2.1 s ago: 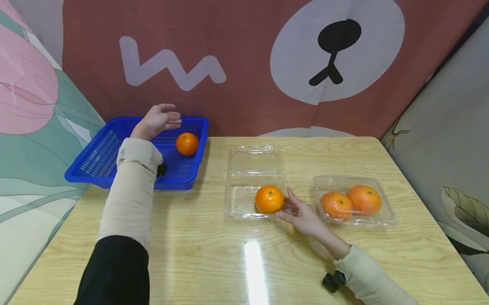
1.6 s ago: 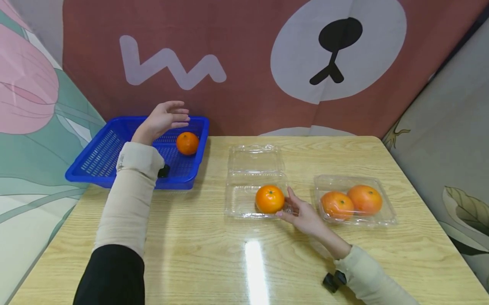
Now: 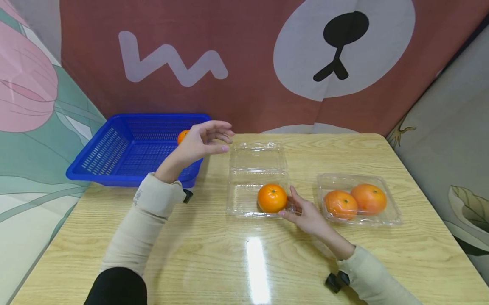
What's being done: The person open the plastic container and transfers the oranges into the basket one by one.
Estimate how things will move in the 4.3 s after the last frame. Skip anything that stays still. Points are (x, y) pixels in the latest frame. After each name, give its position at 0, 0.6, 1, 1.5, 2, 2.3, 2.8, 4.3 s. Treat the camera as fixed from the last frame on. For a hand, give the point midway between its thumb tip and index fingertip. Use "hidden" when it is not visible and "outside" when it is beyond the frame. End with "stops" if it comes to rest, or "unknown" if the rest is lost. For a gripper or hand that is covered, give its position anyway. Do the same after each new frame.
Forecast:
orange: (272, 198) (272, 198) (272, 198) (272, 198) (272, 198) (272, 198) (272, 198) (257, 179)
left hand: (232, 138) (249, 165) (256, 176) (266, 188) (272, 194) (273, 196) (273, 197) (256, 178)

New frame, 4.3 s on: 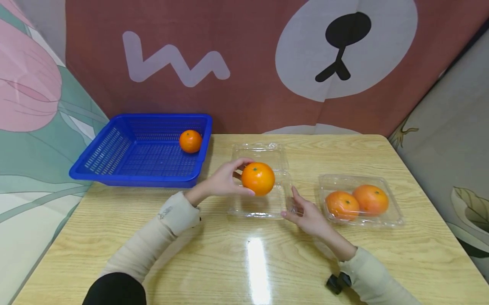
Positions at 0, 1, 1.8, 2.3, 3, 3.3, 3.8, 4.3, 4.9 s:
orange: (258, 179) (226, 164) (193, 148) (180, 144) (180, 147) (182, 150) (185, 156) stops
left hand: (257, 178) (224, 164) (192, 149) (180, 144) (181, 145) (184, 150) (186, 156) stops

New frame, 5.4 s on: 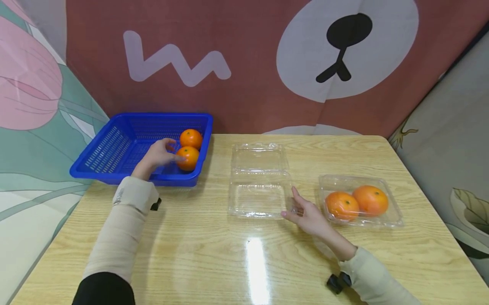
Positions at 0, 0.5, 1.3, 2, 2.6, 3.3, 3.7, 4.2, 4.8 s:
clear plastic clamshell container: (260, 180) (260, 181) (260, 181) (261, 172) (260, 163) stops
left hand: (182, 150) (186, 144) (207, 162) (213, 167) (242, 179) (276, 181) (301, 190) (324, 198) (338, 199)
right hand: (289, 200) (289, 200) (290, 199) (295, 189) (313, 184) (344, 187) (365, 186) (386, 189) (396, 192)

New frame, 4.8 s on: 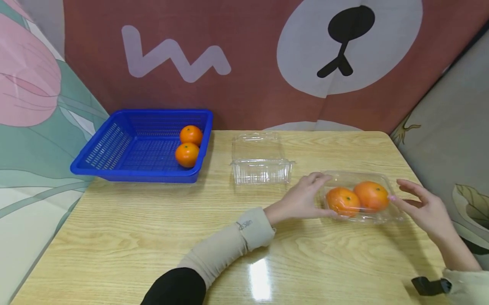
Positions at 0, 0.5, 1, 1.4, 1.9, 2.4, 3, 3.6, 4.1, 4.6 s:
left hand: (338, 196) (344, 204) (348, 203) (349, 204) (349, 203) (348, 203) (348, 200) stops
right hand: (397, 188) (394, 197) (391, 204) stops

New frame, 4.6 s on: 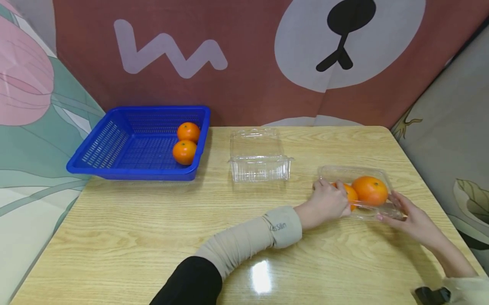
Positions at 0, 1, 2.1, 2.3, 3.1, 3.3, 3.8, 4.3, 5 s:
clear plastic clamshell container: (360, 193) (360, 193) (360, 192) (359, 192) (360, 189) (360, 190) (360, 189) (359, 189) (357, 183)
left hand: (348, 194) (347, 200) (351, 199) (350, 197) (350, 181) (349, 182) (349, 175) (347, 167) (335, 157)

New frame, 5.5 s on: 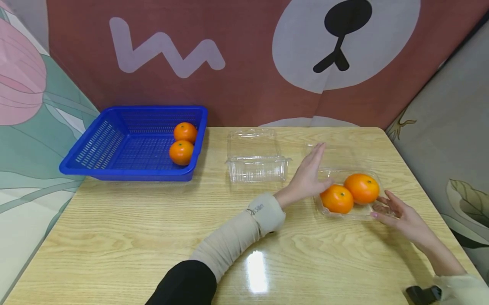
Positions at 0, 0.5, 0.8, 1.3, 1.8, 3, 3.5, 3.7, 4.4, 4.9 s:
orange: (337, 199) (337, 199) (337, 199) (338, 198) (339, 199) (343, 192) (344, 188) (345, 186) (339, 181) (329, 174)
left hand: (333, 161) (340, 176) (342, 186) (343, 196) (346, 198) (351, 188) (352, 185) (352, 184) (347, 177) (338, 169)

